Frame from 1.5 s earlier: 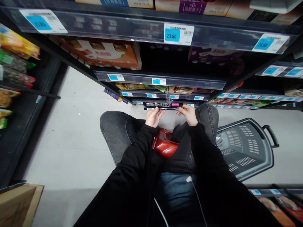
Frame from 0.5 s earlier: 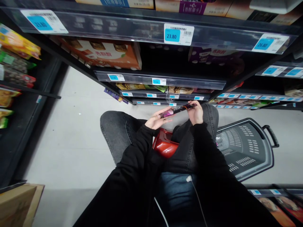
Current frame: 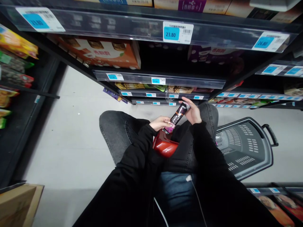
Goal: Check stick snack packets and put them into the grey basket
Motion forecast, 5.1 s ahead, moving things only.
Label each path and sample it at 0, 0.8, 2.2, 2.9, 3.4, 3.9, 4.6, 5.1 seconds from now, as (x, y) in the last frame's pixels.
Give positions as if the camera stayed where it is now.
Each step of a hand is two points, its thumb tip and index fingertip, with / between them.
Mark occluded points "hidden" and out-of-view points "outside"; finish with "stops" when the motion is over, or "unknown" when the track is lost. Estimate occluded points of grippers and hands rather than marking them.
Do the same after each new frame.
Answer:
black and purple stick packet: (177, 117) (177, 116) (176, 113) (178, 112) (175, 110) (175, 110) (181, 114) (181, 115)
right hand: (188, 101)/(183, 100) (180, 106)/(178, 105) (183, 106)/(183, 102) (187, 102)/(187, 103) (176, 110)/(181, 102) (177, 107)/(177, 108) (189, 102)/(186, 105) (191, 101)/(191, 103)

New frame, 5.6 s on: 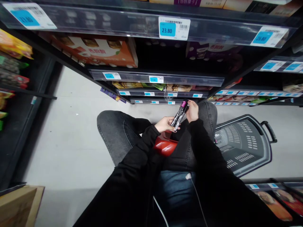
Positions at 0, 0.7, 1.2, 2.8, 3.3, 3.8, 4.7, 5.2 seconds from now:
left hand: (177, 131)/(179, 123) (177, 129)/(179, 120) (174, 119)/(178, 121) (167, 130)/(166, 129) (162, 127)/(163, 123) (163, 126)/(164, 122) (163, 114)/(163, 108) (162, 112)/(164, 111)

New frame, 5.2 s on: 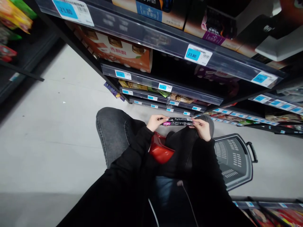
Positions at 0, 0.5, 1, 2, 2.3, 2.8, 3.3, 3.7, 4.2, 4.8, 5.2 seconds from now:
black and purple stick packet: (179, 122) (179, 122) (179, 123) (177, 133) (176, 131) (175, 132) (174, 134) (176, 134) (176, 135) (178, 134) (180, 132)
left hand: (168, 119)/(169, 118) (168, 117)/(168, 115) (172, 123)/(172, 119) (178, 135)/(177, 133) (177, 133)/(176, 132) (180, 133)/(179, 132) (180, 132)/(172, 134) (179, 136)/(176, 135) (180, 137)/(176, 135) (175, 146)/(182, 133) (174, 146)/(179, 139)
right hand: (193, 123)/(192, 120) (193, 121)/(193, 118) (189, 123)/(191, 119) (183, 127)/(185, 121) (183, 126)/(181, 124) (183, 122)/(179, 124) (181, 122)/(181, 124) (179, 124)/(179, 120) (181, 123)/(182, 124) (185, 120)/(184, 122) (189, 117)/(188, 119)

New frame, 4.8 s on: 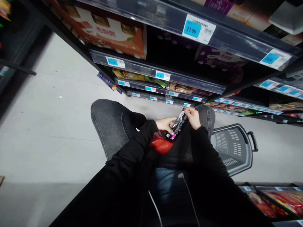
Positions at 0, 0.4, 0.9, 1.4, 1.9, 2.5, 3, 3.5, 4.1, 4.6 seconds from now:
black and purple stick packet: (178, 124) (180, 122) (180, 123) (180, 124) (176, 122) (175, 125) (171, 112) (168, 107) (172, 104) (178, 106)
left hand: (174, 136)/(182, 124) (173, 137)/(179, 130) (173, 138)/(180, 131) (173, 138)/(180, 130) (179, 120)/(179, 123) (179, 126)/(175, 126) (173, 111)/(171, 109) (167, 106)/(165, 106) (163, 104)/(161, 105) (169, 109)/(168, 108)
right hand: (184, 110)/(184, 112) (189, 107)/(187, 109) (190, 107)/(188, 109) unknown

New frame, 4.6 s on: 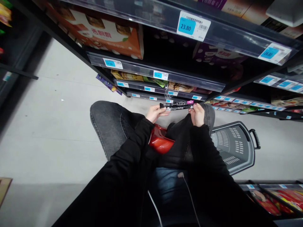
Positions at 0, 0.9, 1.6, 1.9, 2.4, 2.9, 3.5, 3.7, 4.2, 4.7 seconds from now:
black and purple stick packet: (177, 105) (177, 115) (179, 116) (180, 116) (179, 116) (177, 114) (179, 116) stops
left hand: (167, 108)/(167, 107) (178, 121)/(177, 119) (179, 122)/(178, 121) (179, 123)/(178, 121) (179, 124)/(177, 122) (179, 121)/(176, 118) (180, 123)/(177, 121) (180, 125)/(178, 122) (177, 131)/(180, 122) (177, 129)/(182, 121)
right hand: (194, 103)/(193, 106) (181, 113)/(187, 104) (187, 106)/(189, 106) (191, 105)/(191, 107) (190, 105)/(191, 107) (179, 113)/(186, 101) (187, 107)/(190, 105) (190, 106)/(191, 107) (193, 104)/(193, 106) (193, 103)/(194, 105)

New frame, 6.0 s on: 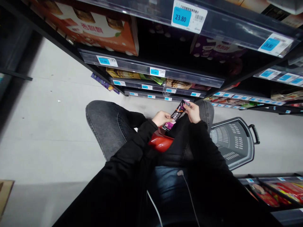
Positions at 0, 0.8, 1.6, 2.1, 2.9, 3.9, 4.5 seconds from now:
black and purple stick packet: (176, 115) (178, 115) (178, 115) (179, 112) (177, 108) (178, 111) (176, 113)
left hand: (175, 121)/(170, 122) (172, 126)/(172, 123) (172, 125)/(171, 124) (171, 119)/(168, 119) (160, 101)/(165, 109) (172, 121)/(173, 118) (174, 119)/(173, 120)
right hand: (183, 104)/(184, 103) (185, 103)/(186, 103) (188, 102)/(188, 101) (191, 101)/(192, 101) (192, 101)/(194, 101) (187, 102)/(188, 96) (184, 105)/(184, 99)

